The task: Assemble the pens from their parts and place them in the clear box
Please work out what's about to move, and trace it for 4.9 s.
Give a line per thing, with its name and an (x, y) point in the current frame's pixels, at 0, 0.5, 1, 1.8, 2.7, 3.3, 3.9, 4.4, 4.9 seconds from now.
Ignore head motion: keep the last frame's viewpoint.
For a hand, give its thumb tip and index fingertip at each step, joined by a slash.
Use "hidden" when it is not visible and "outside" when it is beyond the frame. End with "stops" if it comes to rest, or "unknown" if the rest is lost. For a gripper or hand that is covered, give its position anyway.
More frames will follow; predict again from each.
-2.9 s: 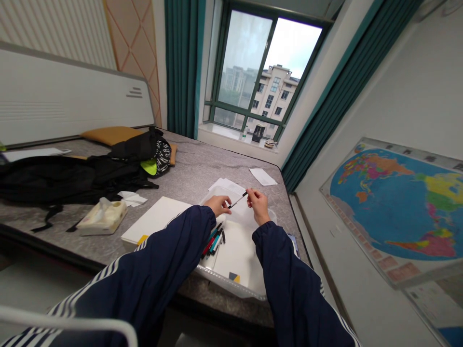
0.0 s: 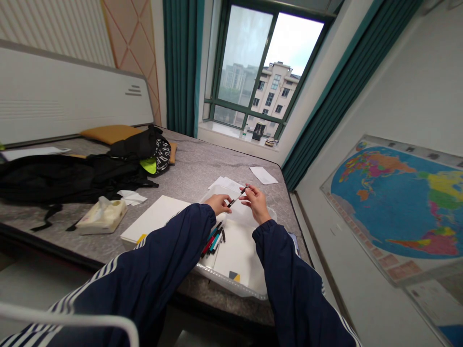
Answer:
white pen with black ends: (237, 198) (237, 198) (237, 211) (224, 243) (216, 252) (210, 258) (210, 258) (223, 256) (238, 249)
left hand: (231, 213)/(231, 204) (231, 213)/(232, 205) (229, 211)/(234, 200) (219, 204)/(231, 198) (222, 203)/(230, 200) (222, 197)/(230, 194) (223, 192)/(228, 187) (220, 199)/(226, 193) (222, 216)/(222, 211)
right hand: (245, 189)/(246, 187) (245, 189)/(246, 189) (238, 195)/(242, 193) (216, 237)/(221, 238) (213, 284)/(208, 276) (220, 238)/(218, 237) (222, 237)/(224, 235) (227, 226)/(229, 227) (227, 215)/(228, 217)

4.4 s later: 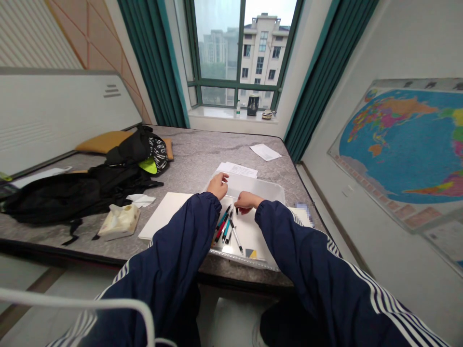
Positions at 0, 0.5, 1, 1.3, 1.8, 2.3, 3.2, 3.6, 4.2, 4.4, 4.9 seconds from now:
white pen with black ends: (237, 237) (250, 228) stops
black pen grip section: hidden (234, 203) (231, 192) (228, 186) (230, 184) (232, 185) (235, 187) (235, 188) (235, 188) (235, 188) (230, 178)
small pen tip: hidden (238, 229) (238, 229) (238, 229) (238, 207) (238, 186) (237, 186) hidden hidden hidden (234, 175)
left hand: (223, 185)/(228, 178) (229, 200)/(228, 196) (231, 196)/(234, 195) (230, 187)/(230, 184) (234, 184)/(231, 182) (237, 185)/(233, 184) (236, 191)/(235, 188) (237, 193)/(235, 189) (236, 192)/(235, 189) (236, 192)/(235, 190) (234, 180)/(232, 179)
right hand: (236, 209)/(237, 210) (234, 199)/(234, 201) (226, 192)/(231, 196) (226, 209)/(235, 210) (236, 230)/(233, 226) (237, 188)/(238, 186) (238, 186)/(237, 186) (236, 184)/(240, 194) (236, 185)/(238, 192) (236, 185)/(240, 194) (229, 199)/(231, 202)

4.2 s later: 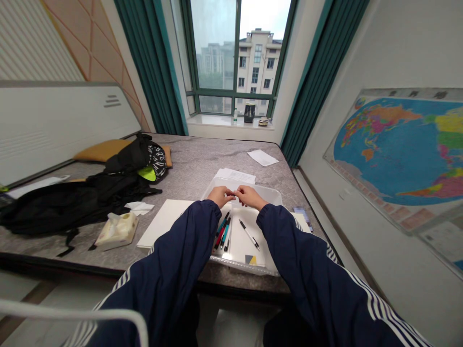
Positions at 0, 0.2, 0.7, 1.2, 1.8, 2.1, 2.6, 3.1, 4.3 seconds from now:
black pen grip section: (234, 194) (234, 194) (229, 184) (231, 186) (228, 181) (228, 180) (228, 181) (229, 193) hidden
bunch of teal, red and black pens: (224, 232) (224, 232) (224, 232) (224, 232) (224, 235) (235, 237) (241, 234) (238, 231) (238, 231)
left hand: (235, 198)/(233, 195) (235, 198)/(234, 196) (233, 187)/(231, 185) (236, 189)/(233, 188) (235, 183)/(231, 185) (234, 181)/(230, 184) (235, 183)/(230, 185) (230, 188)/(232, 188) (232, 187)/(230, 193)
right hand: (234, 192)/(237, 198) (234, 191)/(238, 200) (228, 205)/(230, 208) (222, 215)/(222, 214) (224, 217)/(225, 214) (228, 217)/(227, 215) (230, 217)/(228, 213) (234, 220)/(231, 214) (229, 220)/(229, 219)

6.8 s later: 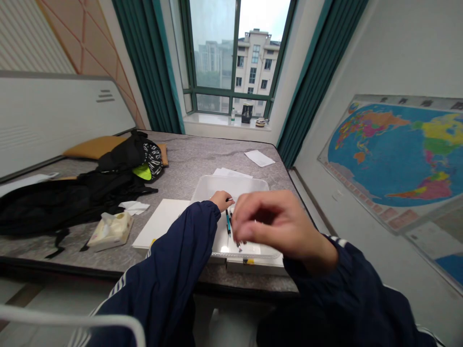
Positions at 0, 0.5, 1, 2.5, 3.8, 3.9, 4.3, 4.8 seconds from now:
black pen grip section: hidden hidden hidden (219, 195) (224, 184) (224, 185) (222, 193) (226, 184)
right hand: (238, 230)/(228, 230) (251, 242)/(248, 238) (247, 253)/(244, 243) (230, 200)/(228, 197) (231, 185)/(232, 186) (229, 188)/(230, 188) (219, 202)/(224, 202) (222, 195)/(225, 196)

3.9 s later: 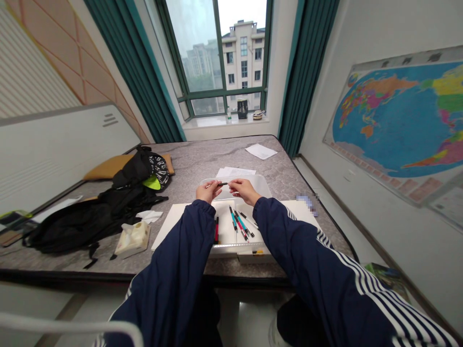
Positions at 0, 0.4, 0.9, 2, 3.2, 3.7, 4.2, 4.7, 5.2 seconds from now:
black pen grip section: (224, 183) (223, 191) (225, 182) (231, 189) (231, 189) (231, 188) (229, 187) (231, 192) (231, 199)
left hand: (218, 180)/(215, 182) (225, 183)/(221, 183) (229, 188)/(228, 187) (232, 197)/(232, 195) (234, 196)/(233, 194) (233, 196)/(232, 195) (233, 194)/(232, 192) (228, 186)/(225, 187) (222, 179)/(222, 179)
right hand: (228, 184)/(229, 185) (221, 199)/(226, 199) (223, 192)/(226, 194) (231, 183)/(232, 183) (241, 181)/(240, 183) (234, 178)/(232, 181) (229, 181)/(229, 185) (229, 190)/(229, 190) (226, 198)/(226, 197)

